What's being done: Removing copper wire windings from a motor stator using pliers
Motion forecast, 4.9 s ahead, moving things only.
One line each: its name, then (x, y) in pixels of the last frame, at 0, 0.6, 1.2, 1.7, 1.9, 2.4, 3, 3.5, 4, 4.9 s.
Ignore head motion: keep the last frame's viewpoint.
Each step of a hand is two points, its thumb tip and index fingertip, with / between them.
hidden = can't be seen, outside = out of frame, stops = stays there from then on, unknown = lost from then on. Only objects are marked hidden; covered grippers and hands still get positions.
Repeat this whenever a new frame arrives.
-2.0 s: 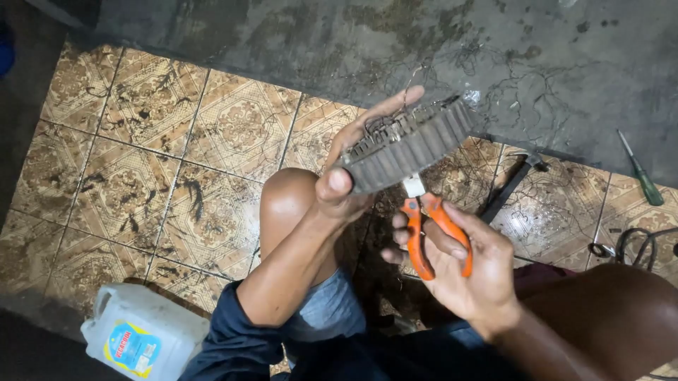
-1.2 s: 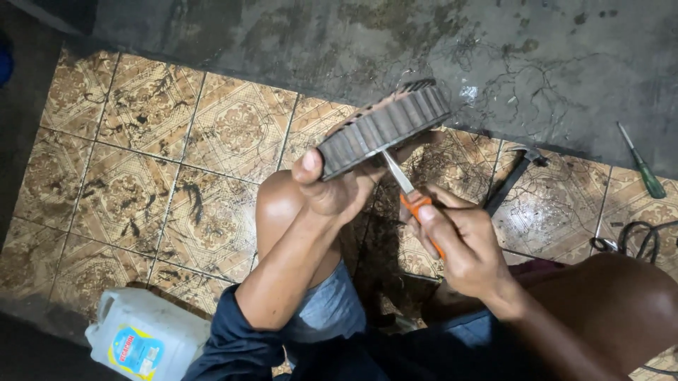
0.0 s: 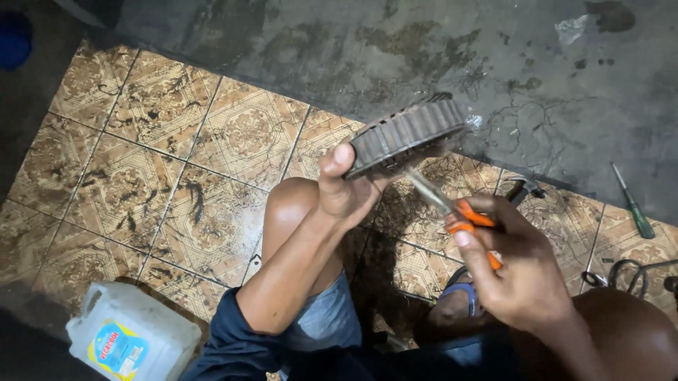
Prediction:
ring-shaped metal motor stator: (406, 135) (404, 137) (407, 148) (411, 147) (395, 131) (404, 141) (422, 160) (423, 172) (442, 204) (395, 140)
orange-handled needle-nose pliers: (456, 214) (460, 202) (455, 217) (453, 211) (458, 208) (463, 196) (438, 204) (437, 203) (440, 216) (451, 211)
left hand: (348, 157)/(397, 126) (345, 159)/(420, 124) (374, 178)/(394, 105) (358, 162)/(411, 105) (323, 140)/(393, 107) (355, 170)/(381, 101) (384, 187)/(396, 100) (396, 216)/(377, 99) (432, 254)/(378, 114) (345, 169)/(371, 104)
right hand: (463, 241)/(452, 229) (491, 219)/(452, 206) (465, 239)/(448, 229) (469, 222)/(444, 222) (489, 225)/(462, 221) (484, 212)/(473, 243) (451, 214)/(423, 215) (467, 213)/(472, 240) (466, 236)/(447, 212) (489, 223)/(447, 223)

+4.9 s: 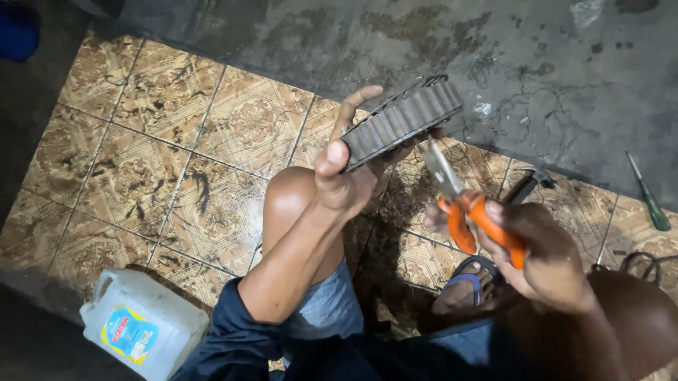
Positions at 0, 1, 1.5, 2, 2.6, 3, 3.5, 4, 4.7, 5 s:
ring-shaped metal motor stator: (400, 124) (394, 138) (399, 148) (413, 129) (371, 94) (377, 113) (387, 106) (362, 103) (392, 132) (387, 127)
orange-handled needle-nose pliers: (460, 199) (416, 199) (421, 204) (427, 209) (501, 272) (430, 219) (399, 209) (419, 215) (430, 200) (431, 213)
left hand: (347, 156)/(376, 86) (329, 180)/(384, 84) (343, 192)/(402, 88) (362, 151)/(399, 85) (317, 108)/(385, 62) (316, 145)/(373, 66) (334, 138)/(370, 65) (300, 136)/(367, 64) (334, 162)/(391, 85) (324, 154)/(376, 79)
right hand: (501, 211)/(456, 211) (446, 211)/(404, 194) (436, 215)/(404, 208) (432, 226)/(415, 228) (511, 275)/(464, 249) (461, 230)/(411, 229) (424, 219)/(385, 219) (455, 227)/(444, 268) (455, 219)/(415, 204) (436, 234)/(435, 261)

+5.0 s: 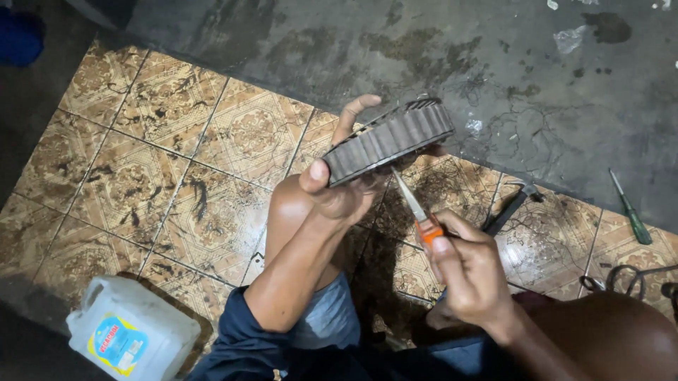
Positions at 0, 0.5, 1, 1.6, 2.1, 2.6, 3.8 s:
ring-shaped metal motor stator: (387, 142) (402, 158) (393, 159) (395, 164) (387, 167) (397, 165) (396, 146)
orange-handled needle-nose pliers: (427, 225) (431, 234) (424, 229) (422, 216) (417, 218) (421, 222) (407, 215)
left hand: (327, 165)/(376, 98) (364, 198)/(368, 92) (347, 200)/(361, 91) (351, 202)/(363, 98) (334, 204)/(366, 101) (347, 202)/(371, 98) (341, 168)/(378, 112)
right hand: (432, 246)/(431, 272) (473, 242)/(429, 239) (468, 238)/(412, 243) (455, 229)/(411, 212) (447, 230)/(405, 227) (418, 260)/(411, 250) (408, 247)/(391, 237)

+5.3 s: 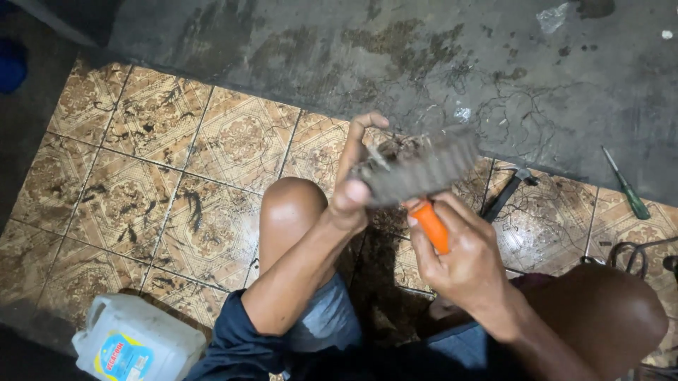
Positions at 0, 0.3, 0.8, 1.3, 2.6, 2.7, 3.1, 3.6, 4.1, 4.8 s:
ring-shaped metal motor stator: (414, 167) (376, 130) (384, 123) (418, 139) (409, 142) (410, 143) (391, 135) (416, 153) (387, 128) (372, 124)
orange-handled needle-nose pliers: (417, 205) (425, 215) (429, 226) (448, 195) (425, 197) (420, 196) (419, 204) (405, 195) (438, 191) (414, 207)
left hand: (357, 190)/(385, 118) (324, 156)/(355, 106) (339, 149)/(359, 104) (374, 159)/(387, 120) (373, 172)/(382, 109) (374, 172)/(382, 110) (337, 164)/(371, 104) (381, 169)/(384, 119) (342, 158)/(365, 104) (323, 149)/(356, 104)
right hand: (416, 219)/(407, 219) (424, 240)/(411, 222) (429, 251)/(420, 236) (448, 224)/(432, 207) (435, 213)/(409, 208) (428, 218)/(407, 208) (453, 217)/(403, 205) (405, 217)/(402, 204) (457, 208)/(427, 196) (446, 212)/(412, 214)

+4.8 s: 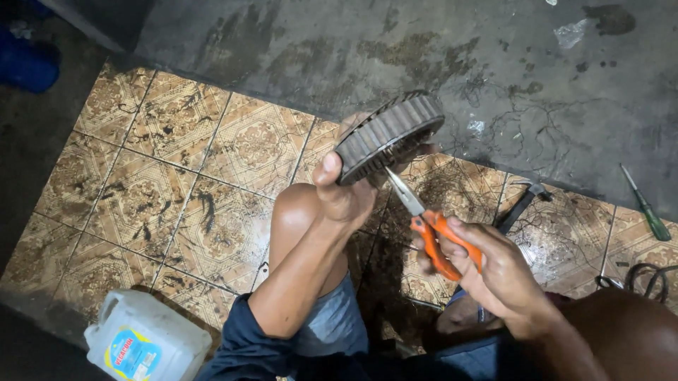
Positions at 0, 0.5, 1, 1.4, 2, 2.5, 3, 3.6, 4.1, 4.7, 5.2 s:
ring-shaped metal motor stator: (387, 137) (406, 147) (390, 134) (370, 131) (370, 124) (363, 123) (406, 127) (417, 143) (406, 134) (388, 127) (390, 129)
orange-handled needle-nose pliers: (425, 219) (433, 221) (442, 209) (450, 220) (459, 216) (455, 226) (449, 213) (451, 211) (455, 194) (458, 217) (453, 219)
left hand: (339, 159)/(371, 116) (369, 175)/(373, 128) (325, 162)/(407, 109) (301, 160)/(386, 100) (298, 146)/(388, 97) (319, 158)/(362, 94) (382, 167)/(377, 111) (393, 176)/(382, 119) (353, 137)/(396, 111) (346, 144)/(393, 107) (350, 147)/(391, 105)
right hand: (457, 224)/(422, 226) (446, 239)/(424, 234) (475, 219)/(458, 244) (485, 232)/(490, 260) (486, 219)/(454, 216) (477, 247)/(448, 251) (447, 233)/(438, 223) (458, 227)/(448, 253) (487, 203)/(483, 250) (471, 232)/(449, 220) (464, 234)/(444, 228)

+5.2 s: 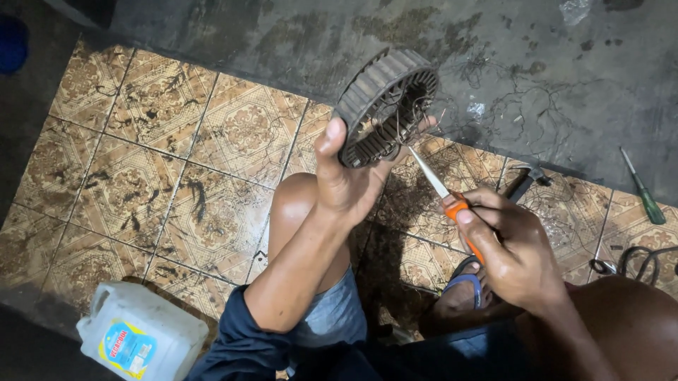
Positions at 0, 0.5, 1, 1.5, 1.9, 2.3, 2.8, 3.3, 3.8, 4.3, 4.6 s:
ring-shaped metal motor stator: (386, 108) (402, 110) (421, 136) (373, 116) (365, 108) (383, 112) (367, 108) (385, 118) (361, 103) (311, 91) (309, 88)
orange-handled needle-nose pliers: (452, 203) (451, 201) (448, 203) (444, 194) (455, 190) (461, 181) (467, 190) (450, 193) (576, 185) (659, 196) (590, 155)
left hand: (342, 129)/(387, 80) (373, 153)/(365, 97) (411, 186)/(370, 103) (328, 152)/(375, 84) (313, 139)/(355, 78) (342, 136)/(380, 87) (318, 148)/(358, 83) (345, 157)/(378, 100) (308, 109)/(361, 72) (256, 122)/(323, 75) (276, 118)/(302, 71)
right hand: (464, 219)/(443, 213) (463, 216)/(440, 210) (458, 214)/(441, 211) (460, 200)/(432, 196) (460, 205)/(454, 195) (463, 196)/(468, 183) (479, 203)/(461, 192) (459, 207)/(452, 197) (574, 203)/(558, 184) (667, 215)/outside (616, 180)/(615, 166)

